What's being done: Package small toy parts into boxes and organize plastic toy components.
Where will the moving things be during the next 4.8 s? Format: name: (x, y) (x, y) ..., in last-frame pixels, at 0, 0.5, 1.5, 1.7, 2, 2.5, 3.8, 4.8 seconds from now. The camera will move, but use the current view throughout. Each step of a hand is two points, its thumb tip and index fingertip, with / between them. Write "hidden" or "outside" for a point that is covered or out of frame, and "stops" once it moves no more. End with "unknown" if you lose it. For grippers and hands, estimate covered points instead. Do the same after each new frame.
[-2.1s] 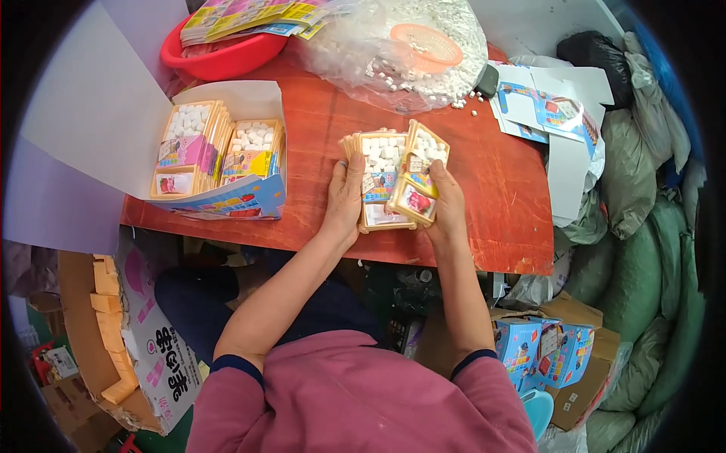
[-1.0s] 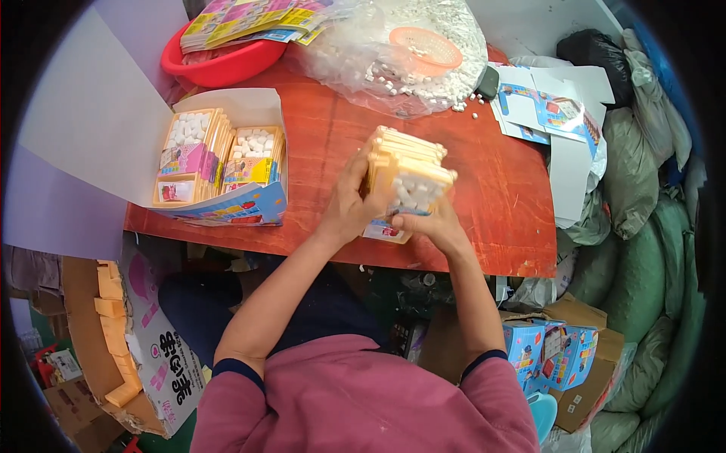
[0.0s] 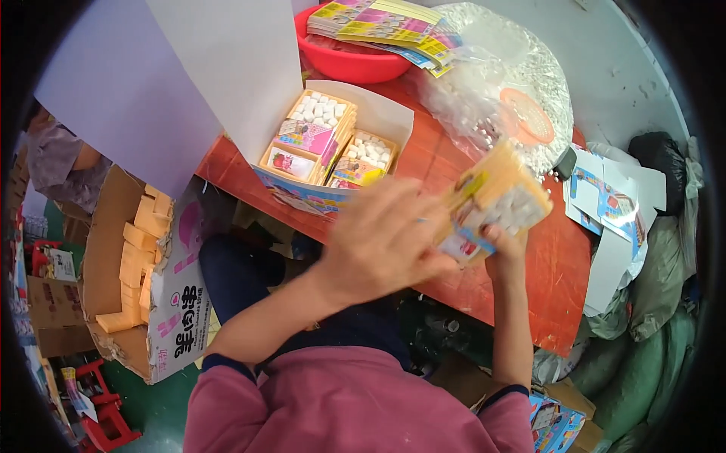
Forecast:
stack of filled orange toy trays: (490, 206) (394, 137) (392, 170) (390, 171) (389, 174) (381, 172) (375, 210) (366, 218)
blue printed display box: (331, 153) (345, 165) (365, 176) (364, 177) (364, 177) (356, 174) (352, 189) (346, 190)
left hand: (440, 252)/(431, 198) (349, 214)/(352, 200) (330, 197)/(321, 197) (332, 206)/(324, 200) (336, 202)/(326, 197) (384, 198)/(355, 147) (371, 201)/(362, 176) (374, 187)/(386, 147)
right hand: (482, 231)/(484, 189) (390, 135)/(394, 116) (383, 172)/(379, 169) (379, 167)/(375, 171) (376, 169)/(392, 196) (379, 162)/(421, 202) (373, 127)/(368, 108) (410, 200)/(409, 171)

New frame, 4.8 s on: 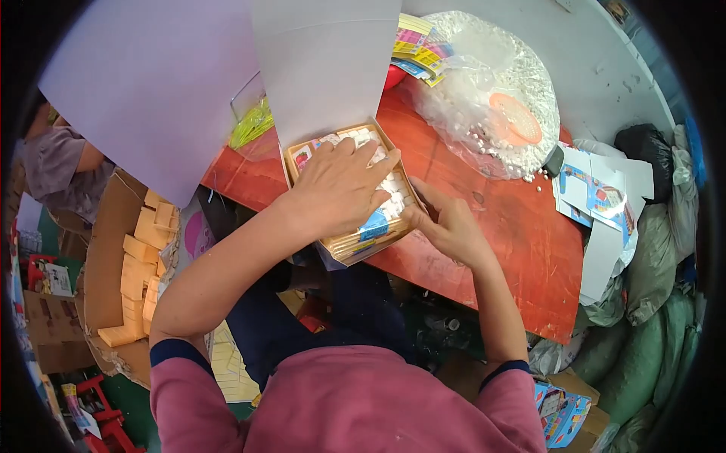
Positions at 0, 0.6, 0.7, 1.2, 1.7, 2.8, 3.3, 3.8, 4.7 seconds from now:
stack of filled orange toy trays: (372, 221) (378, 221) (377, 220) (374, 226) (378, 220) (359, 205) (368, 214) (347, 202) (352, 208)
left hand: (380, 191)/(389, 153) (388, 195)/(391, 159) (386, 196)/(389, 160) (387, 192)/(386, 158) (389, 202)/(389, 162) (302, 173)/(305, 160) (361, 221)/(293, 180) (306, 216)/(280, 191) (314, 201)/(303, 204)
right hand: (413, 202)/(410, 175) (421, 185)/(419, 147) (421, 186)/(419, 151) (403, 186)/(401, 165) (404, 177)/(392, 182) (360, 149)/(347, 131) (291, 142)/(291, 143) (305, 135)/(295, 127) (308, 145)/(304, 139)

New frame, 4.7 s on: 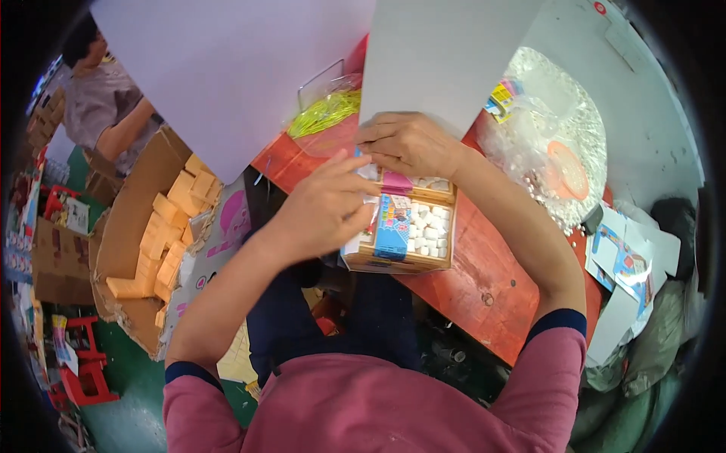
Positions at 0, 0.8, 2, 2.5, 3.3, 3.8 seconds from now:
stack of filled orange toy trays: (403, 229) (414, 233) (419, 248) hidden hidden hidden
blue printed display box: (400, 215) (410, 208) (415, 208) (408, 214) (405, 221) (409, 223)
left hand: (369, 214)/(357, 214) (412, 214)/(435, 177) (434, 227)/(454, 192) (423, 230)/(446, 206) (367, 280)/(365, 217) (372, 242)/(373, 196)
right hand: (372, 156)/(368, 148) (461, 180)/(460, 157) (447, 108)/(427, 106) (401, 162)/(374, 142) (456, 221)/(481, 190) (455, 252)/(472, 204)

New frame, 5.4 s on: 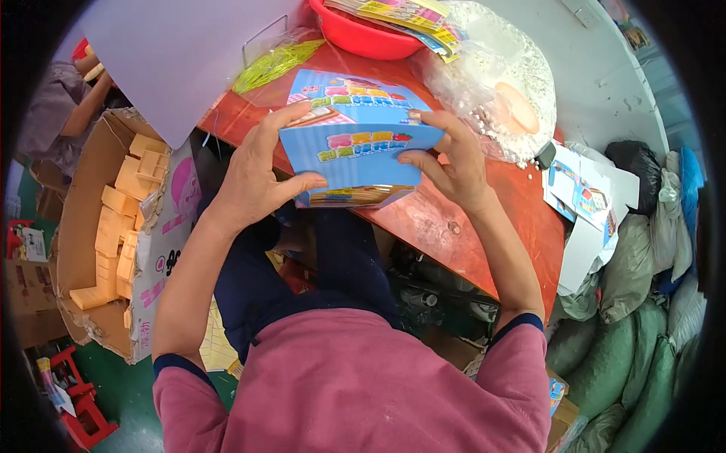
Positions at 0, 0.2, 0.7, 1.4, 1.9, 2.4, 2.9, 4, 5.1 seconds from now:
blue printed display box: (357, 136) (358, 135) (359, 137) (362, 137) (358, 138) (358, 137) (362, 138) (347, 140) (339, 136)
left hand: (320, 177)/(303, 107) (320, 179)/(304, 113) (322, 179)/(304, 115) (318, 170)/(322, 125) (306, 177)/(316, 145) (307, 190)/(314, 156) (332, 189)/(323, 151) (408, 162)/(395, 149) (382, 107)/(385, 99)
right hand: (404, 161)/(419, 115) (404, 176)/(426, 112) (403, 174)/(423, 119) (419, 176)/(432, 145) (416, 184)/(410, 164) (406, 204)/(403, 176) (440, 138)/(428, 131) (405, 146)/(406, 135) (395, 161)/(390, 139)

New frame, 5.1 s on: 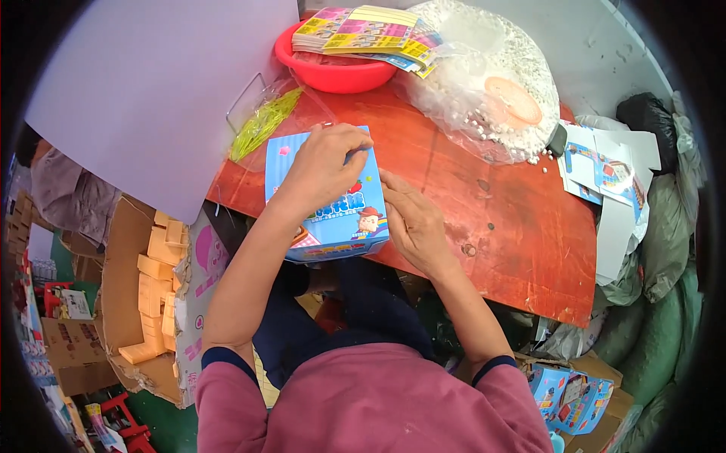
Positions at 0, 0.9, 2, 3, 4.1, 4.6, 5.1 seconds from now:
blue printed display box: (327, 193) (326, 197) (328, 199) (539, 384) (562, 403) stops
light blue plastic basin: (556, 443) (556, 443) (556, 443) (556, 443) outside outside outside
left hand: (360, 153)/(364, 143) (333, 195)/(308, 143) (242, 190)/(258, 175) (537, 354)/(536, 354) (563, 411)/(551, 383) (548, 404)/(538, 396) (525, 370)/(522, 364)
right hand: (387, 204)/(377, 183) (346, 201)/(347, 153) (370, 192)/(349, 179) (510, 436)/(538, 434) (516, 437)/(532, 446) (500, 446)/(526, 448) (505, 449)/(529, 449)

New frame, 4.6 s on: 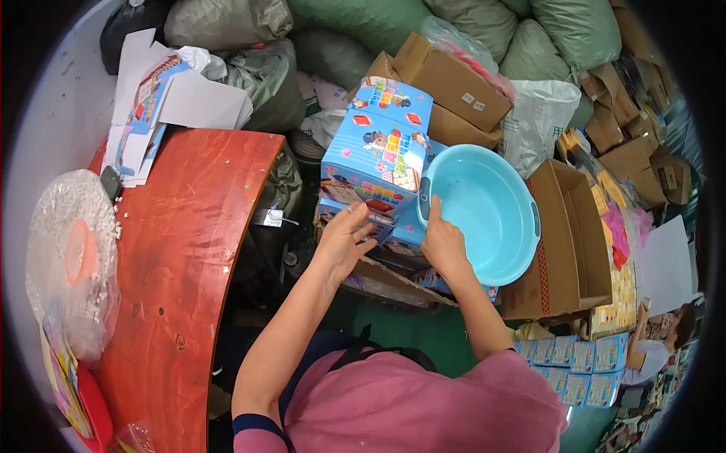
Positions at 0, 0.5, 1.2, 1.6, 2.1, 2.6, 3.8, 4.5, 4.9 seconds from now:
light blue plastic basin: (479, 215) (478, 206) (462, 224) hidden hidden hidden hidden hidden hidden
left hand: (360, 201)/(359, 202) (301, 256)/(304, 246) (213, 329)/(197, 312) (238, 348)/(190, 325) (229, 340)/(187, 328) outside outside outside outside
right hand: (430, 235)/(438, 197) (435, 226)/(440, 191) (265, 231)/(264, 212) (145, 249)/(146, 249) (111, 416)/(106, 415) (103, 436)/(97, 439) outside outside outside

